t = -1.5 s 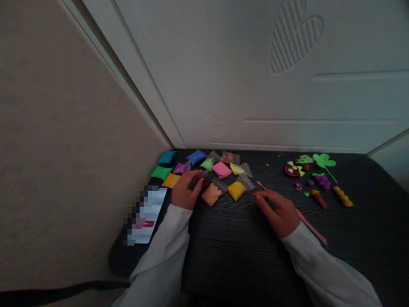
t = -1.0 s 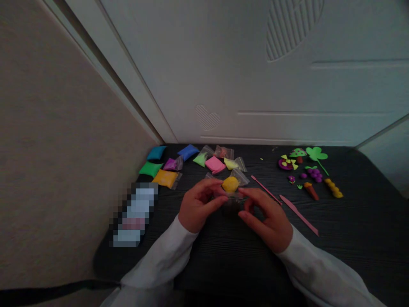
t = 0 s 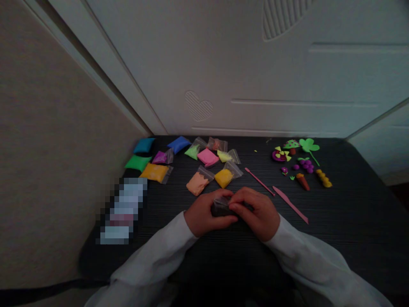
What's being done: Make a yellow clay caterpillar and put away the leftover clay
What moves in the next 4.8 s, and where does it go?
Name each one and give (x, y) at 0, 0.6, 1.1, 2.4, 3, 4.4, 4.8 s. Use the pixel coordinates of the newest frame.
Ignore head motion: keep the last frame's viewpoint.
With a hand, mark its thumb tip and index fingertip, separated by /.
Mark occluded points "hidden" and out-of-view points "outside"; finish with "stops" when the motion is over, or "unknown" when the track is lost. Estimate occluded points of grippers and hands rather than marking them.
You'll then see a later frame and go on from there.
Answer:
bag of black clay: (221, 207) (218, 207) (222, 203) (219, 206) (219, 206) (221, 200) (224, 194)
left hand: (236, 221)/(235, 200) (234, 225)/(232, 195) (239, 217)/(239, 190) (235, 225)/(235, 207) (228, 220)/(231, 203) (230, 211)/(232, 185) (232, 202)/(231, 193)
right hand: (232, 207)/(229, 209) (227, 208)/(226, 210) (233, 201)/(230, 201) (230, 208)/(227, 208) (230, 208)/(228, 207) (237, 204)/(231, 198) (243, 191)/(240, 182)

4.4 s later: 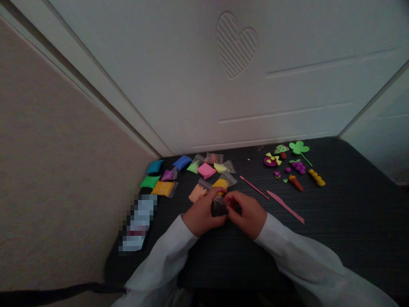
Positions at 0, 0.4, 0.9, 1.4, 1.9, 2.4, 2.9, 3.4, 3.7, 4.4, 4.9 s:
bag of black clay: (219, 207) (218, 203) (206, 197) (188, 186) (186, 193) (191, 195) (188, 188) stops
bag of bright yellow clay: (222, 183) (222, 183) (212, 183) (196, 181) (194, 176) stops
bag of peach clay: (198, 193) (198, 193) (198, 193) (174, 186) (177, 183) stops
left hand: (226, 217)/(226, 193) (226, 207)/(225, 200) (216, 203)/(215, 192) (198, 188)/(196, 183) (196, 195)/(190, 188) (196, 199)/(199, 186) (167, 180)/(168, 174) (156, 162)/(154, 158) (168, 169)/(167, 165) (169, 170)/(169, 166) (170, 173)/(170, 168)
right hand: (230, 209)/(225, 204) (235, 197)/(232, 189) (246, 187)/(243, 186) (245, 188)/(244, 187) (245, 191)/(244, 189) (245, 191)/(244, 189) (245, 191)/(244, 188) (244, 190)/(243, 188) (244, 188)/(242, 187) (245, 186)/(243, 185) (246, 186)/(244, 184)

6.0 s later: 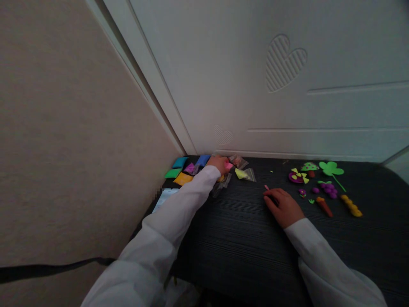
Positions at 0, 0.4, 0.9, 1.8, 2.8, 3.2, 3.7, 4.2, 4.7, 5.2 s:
bag of pale yellow clay: (243, 174) (243, 174) (243, 174) (248, 174) (243, 188) (244, 190) (246, 192) (251, 198) (254, 199) (253, 195)
right hand: (267, 197)/(264, 195) (266, 196)/(264, 194) (267, 193)/(265, 189) (267, 197)/(264, 194) (264, 228)/(263, 232) (280, 200)/(276, 195) (283, 196)/(282, 196) (264, 200)/(263, 195) (265, 196)/(266, 206) (260, 199)/(262, 199)

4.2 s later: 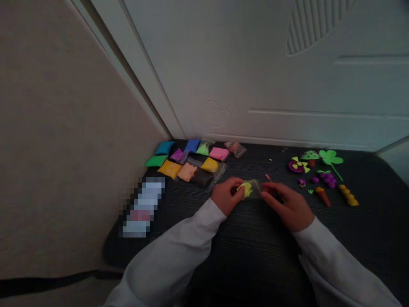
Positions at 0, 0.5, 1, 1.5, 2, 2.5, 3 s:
bag of pale yellow clay: (249, 189) (254, 192) (252, 186) (252, 185) (251, 184) (247, 185) (244, 198)
left hand: (245, 188)/(245, 184) (243, 185)/(244, 179) (220, 175)/(221, 167) (222, 177)/(220, 167) (222, 175)/(220, 167) (189, 172)/(191, 166) (248, 205)/(247, 214)
right hand: (264, 193)/(263, 186) (267, 189)/(267, 199) (261, 191)/(260, 191) (261, 190)/(260, 187) (262, 190)/(260, 186) (259, 191)/(260, 187) (259, 203)/(260, 200)

